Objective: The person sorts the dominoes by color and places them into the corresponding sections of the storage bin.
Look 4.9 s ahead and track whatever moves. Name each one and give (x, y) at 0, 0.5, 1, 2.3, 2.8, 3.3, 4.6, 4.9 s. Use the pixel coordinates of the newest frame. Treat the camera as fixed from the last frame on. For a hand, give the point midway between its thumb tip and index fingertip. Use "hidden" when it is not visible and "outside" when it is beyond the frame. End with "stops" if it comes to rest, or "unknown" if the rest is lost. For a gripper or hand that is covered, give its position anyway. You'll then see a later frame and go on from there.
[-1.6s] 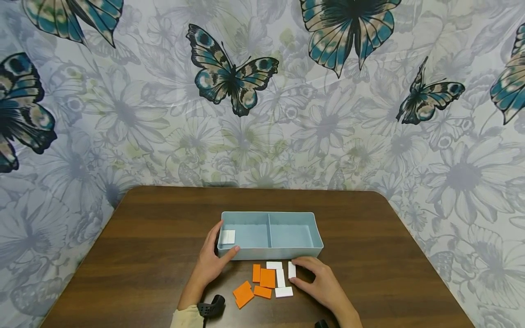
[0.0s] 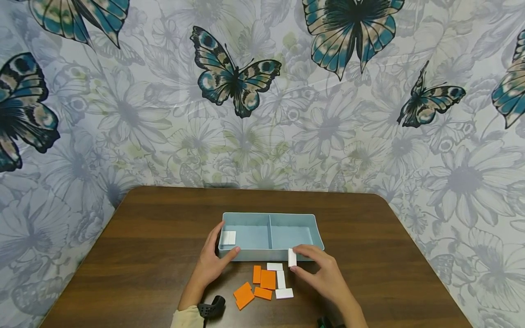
white domino: (292, 258) (288, 246) (282, 238) (266, 231) (260, 232) (254, 233) (241, 234) (241, 234)
right hand: (292, 263) (288, 251) (282, 243) (265, 235) (257, 236) (252, 237) (238, 237) (238, 237)

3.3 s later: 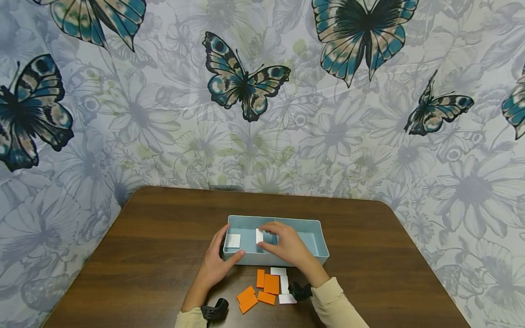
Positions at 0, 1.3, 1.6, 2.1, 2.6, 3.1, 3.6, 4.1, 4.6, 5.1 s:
white domino: (259, 236) (246, 237) (246, 237) (245, 239) stops
right hand: (257, 240) (244, 240) (243, 240) (243, 243) (243, 245) (241, 244) (241, 244) (239, 240) (239, 233) (248, 237)

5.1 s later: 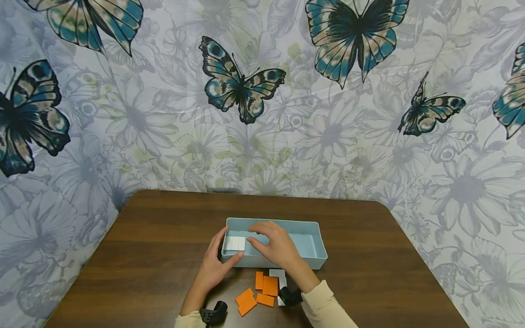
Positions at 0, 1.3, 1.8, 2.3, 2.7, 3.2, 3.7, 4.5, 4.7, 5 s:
right hand: (247, 238) (277, 260) (280, 272) (279, 278) (280, 283) (285, 283) (289, 282) (291, 286) stops

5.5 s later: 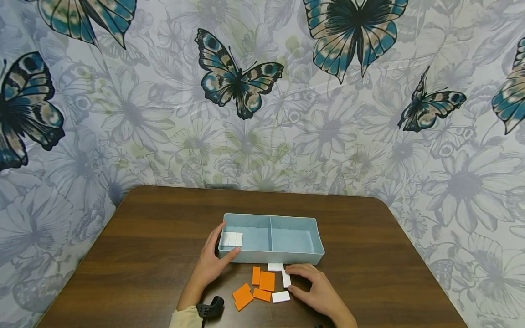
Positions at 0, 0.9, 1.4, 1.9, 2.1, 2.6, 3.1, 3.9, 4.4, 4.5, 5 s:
white domino: (286, 279) (283, 277) (281, 275) (278, 269) (275, 266) (268, 248) (262, 239) (252, 236) (248, 235) stops
right hand: (286, 283) (283, 280) (282, 278) (278, 271) (276, 268) (269, 251) (261, 242) (252, 237) (247, 236) stops

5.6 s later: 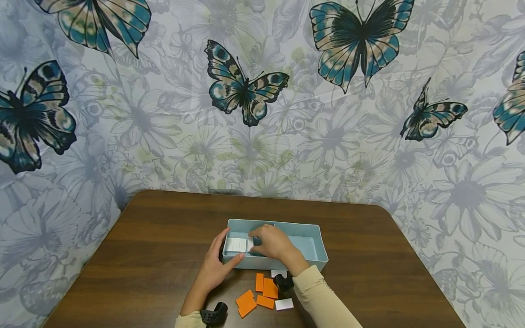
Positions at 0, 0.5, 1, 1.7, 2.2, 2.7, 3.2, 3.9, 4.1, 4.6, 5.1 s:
right hand: (248, 245) (248, 249) (247, 249) (246, 249) (245, 242) (250, 239) (260, 248) (278, 273) (280, 280) (282, 294) (288, 288)

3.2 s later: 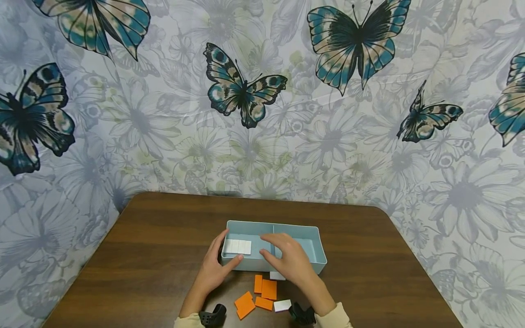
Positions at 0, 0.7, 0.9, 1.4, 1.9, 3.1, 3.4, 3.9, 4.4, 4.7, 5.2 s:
white domino: (282, 305) (282, 305) (282, 305) (282, 305) (287, 298) (288, 297) (289, 297) (285, 298) (286, 296) (287, 294) (290, 282)
right hand: (259, 248) (277, 273) (278, 280) (281, 294) (286, 288) (286, 295) (288, 303) (280, 303) (283, 301) (286, 297) (288, 287)

